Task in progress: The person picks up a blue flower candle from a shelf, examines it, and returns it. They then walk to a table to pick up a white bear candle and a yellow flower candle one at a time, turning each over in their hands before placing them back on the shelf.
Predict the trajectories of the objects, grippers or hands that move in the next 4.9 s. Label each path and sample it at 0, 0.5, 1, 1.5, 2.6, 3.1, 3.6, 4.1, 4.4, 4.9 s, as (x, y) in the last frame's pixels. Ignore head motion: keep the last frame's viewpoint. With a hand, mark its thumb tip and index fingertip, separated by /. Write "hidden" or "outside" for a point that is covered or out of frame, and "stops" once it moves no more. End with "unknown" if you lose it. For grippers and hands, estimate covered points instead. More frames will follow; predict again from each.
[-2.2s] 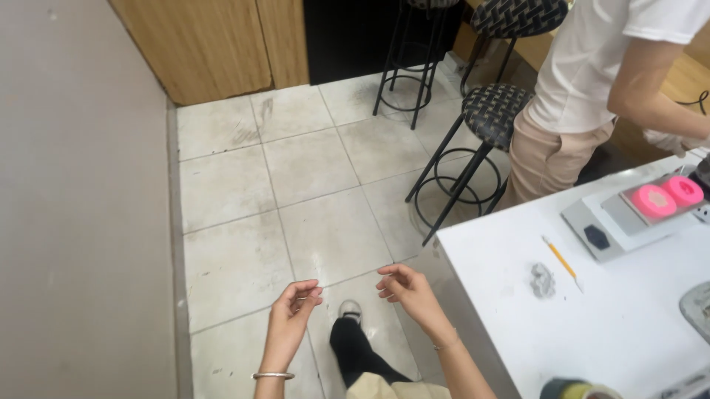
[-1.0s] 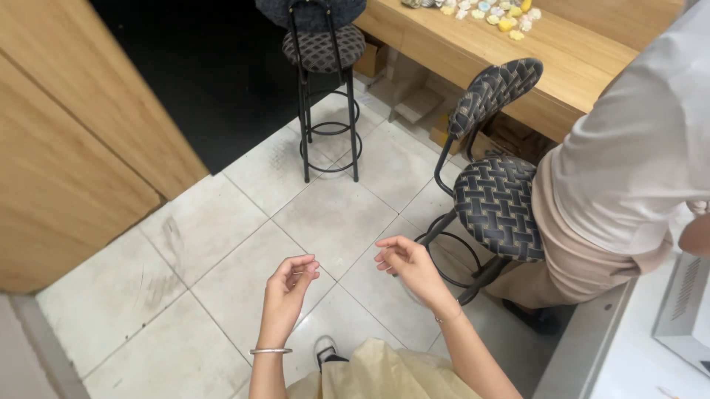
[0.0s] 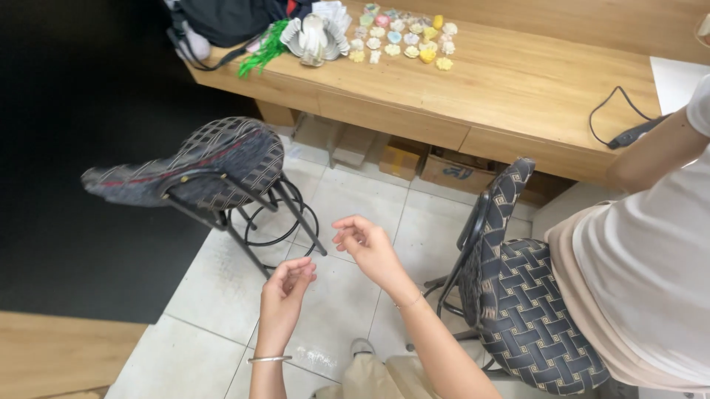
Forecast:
white bear candle: (375, 57) (375, 57) (375, 57) (375, 57) (382, 61) (387, 66) (440, 29) (455, 13) (445, 14) (421, 22)
left hand: (309, 270)/(310, 261) (361, 162)/(365, 158) (404, 81)/(408, 81) (388, 40)/(391, 39) (387, 64)/(379, 50) (391, 65)/(386, 60) (440, 23)/(438, 21) (449, 11)/outside (436, 19)/outside (419, 24)/(427, 3)
right hand: (345, 240)/(334, 230) (382, 155)/(377, 147) (410, 129)/(408, 127) (422, 82)/(419, 81) (452, 49)/(449, 50) (433, 38)/(432, 37) (449, 20)/(448, 26) (470, 9)/(456, 10) (459, 6)/(445, 7) (435, 12)/(423, 11)

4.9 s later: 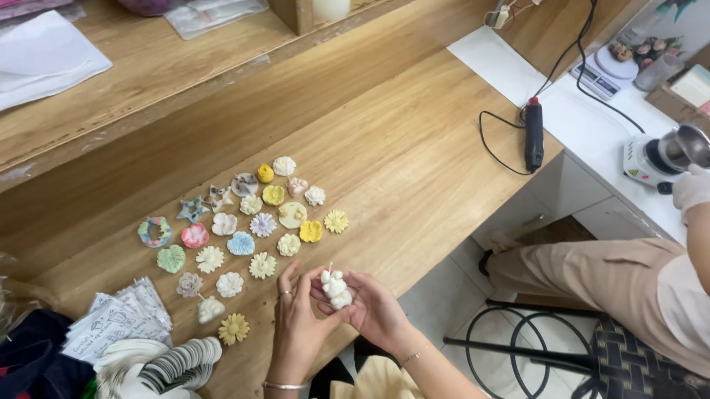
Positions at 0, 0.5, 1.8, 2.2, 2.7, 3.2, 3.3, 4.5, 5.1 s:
white bear candle: (335, 288) (336, 247) outside outside outside outside outside outside outside
left hand: (352, 309)/(320, 263) (356, 262)/(317, 233) outside unknown
right hand: (353, 271)/(322, 274) (356, 235)/(330, 245) outside outside outside outside outside outside outside

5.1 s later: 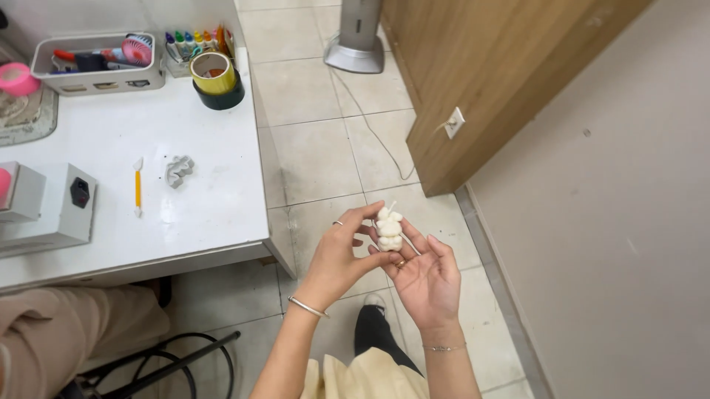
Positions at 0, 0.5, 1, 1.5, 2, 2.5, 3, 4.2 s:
white bear candle: (388, 229) (404, 119) (353, 21) outside outside outside outside outside
left hand: (395, 260)/(382, 205) (422, 136)/(393, 94) (361, 25)/outside outside outside outside outside outside
right hand: (435, 238)/(398, 221) (433, 118)/(402, 114) (375, 14)/(356, 20) outside outside outside outside outside

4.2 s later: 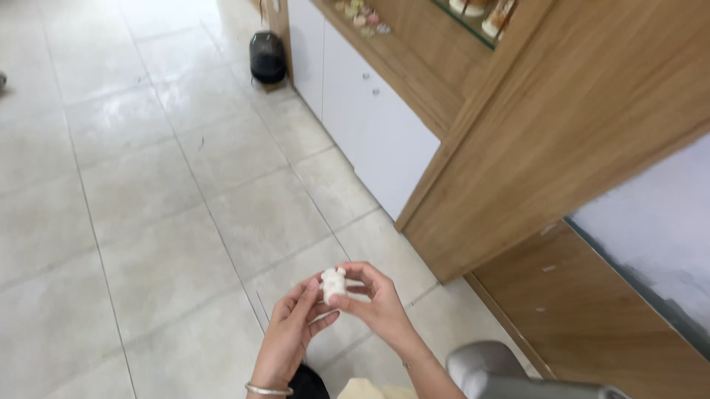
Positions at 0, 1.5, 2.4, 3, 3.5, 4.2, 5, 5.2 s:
white bear candle: (333, 286) (360, 42) (376, 38) (377, 46) (377, 35) hidden hidden hidden
left hand: (310, 285)/(329, 277) (357, 37)/(361, 44) (336, 22)/(341, 29) (336, 25)/(340, 33) (355, 73)/(359, 84) (288, 177)/(289, 190) outside outside
right hand: (332, 295)/(335, 269) (353, 40)/(363, 25) (369, 36)/(383, 34) (367, 45)/(386, 41) (351, 48)/(362, 55) (241, 181)/(247, 194) outside outside

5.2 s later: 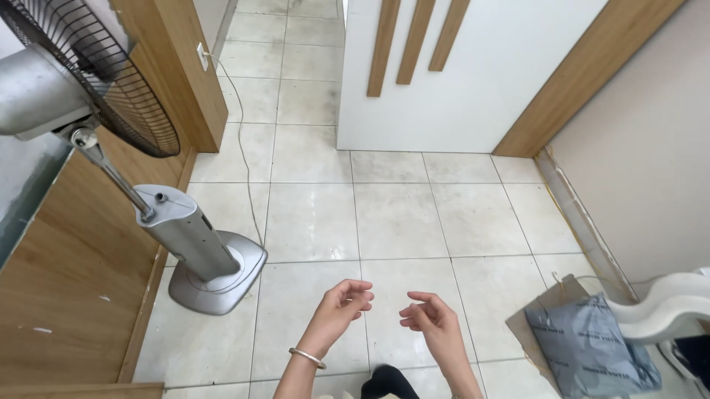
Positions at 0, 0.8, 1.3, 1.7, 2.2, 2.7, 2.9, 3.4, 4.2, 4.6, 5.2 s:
left hand: (369, 295)/(371, 290) (366, 147)/(367, 148) (317, 81)/(319, 86) (283, 43)/(287, 48) (272, 7)/(275, 12) outside outside outside outside outside outside
right hand: (416, 306)/(410, 296) (400, 136)/(393, 135) (352, 85)/(345, 85) (313, 40)/(310, 42) (302, 3)/(298, 6) outside outside outside outside outside outside

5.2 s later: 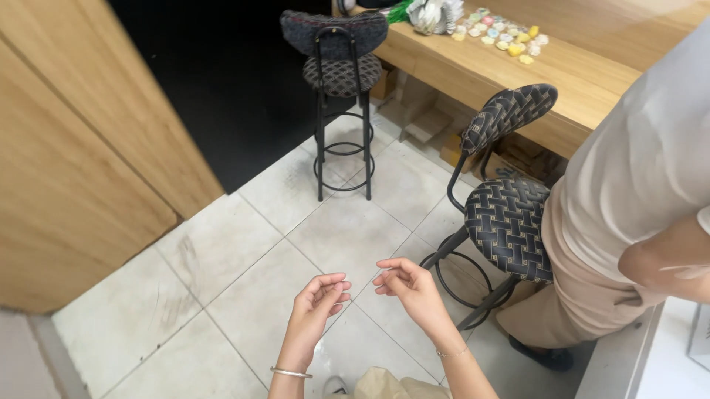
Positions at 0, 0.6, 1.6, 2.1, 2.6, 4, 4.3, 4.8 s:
pale yellow daisy candle: (458, 37) (458, 37) (458, 37) (458, 37) (458, 37) (458, 37) (467, 37) (502, 11)
left hand: (338, 285)/(345, 278) (357, 164)/(363, 166) (446, 71)/(450, 77) (505, 9)/(508, 9) (495, 11)/(495, 13) (475, 38)/(461, 24) (472, 39)/(468, 27) (505, 9)/(505, 3)
right hand: (387, 274)/(377, 265) (395, 179)/(390, 174) (442, 122)/(448, 116) (493, 64)/(491, 66) (515, 39)/(509, 41) (508, 24)/(505, 26) (505, 24)/(502, 26) (509, 10)/(506, 14)

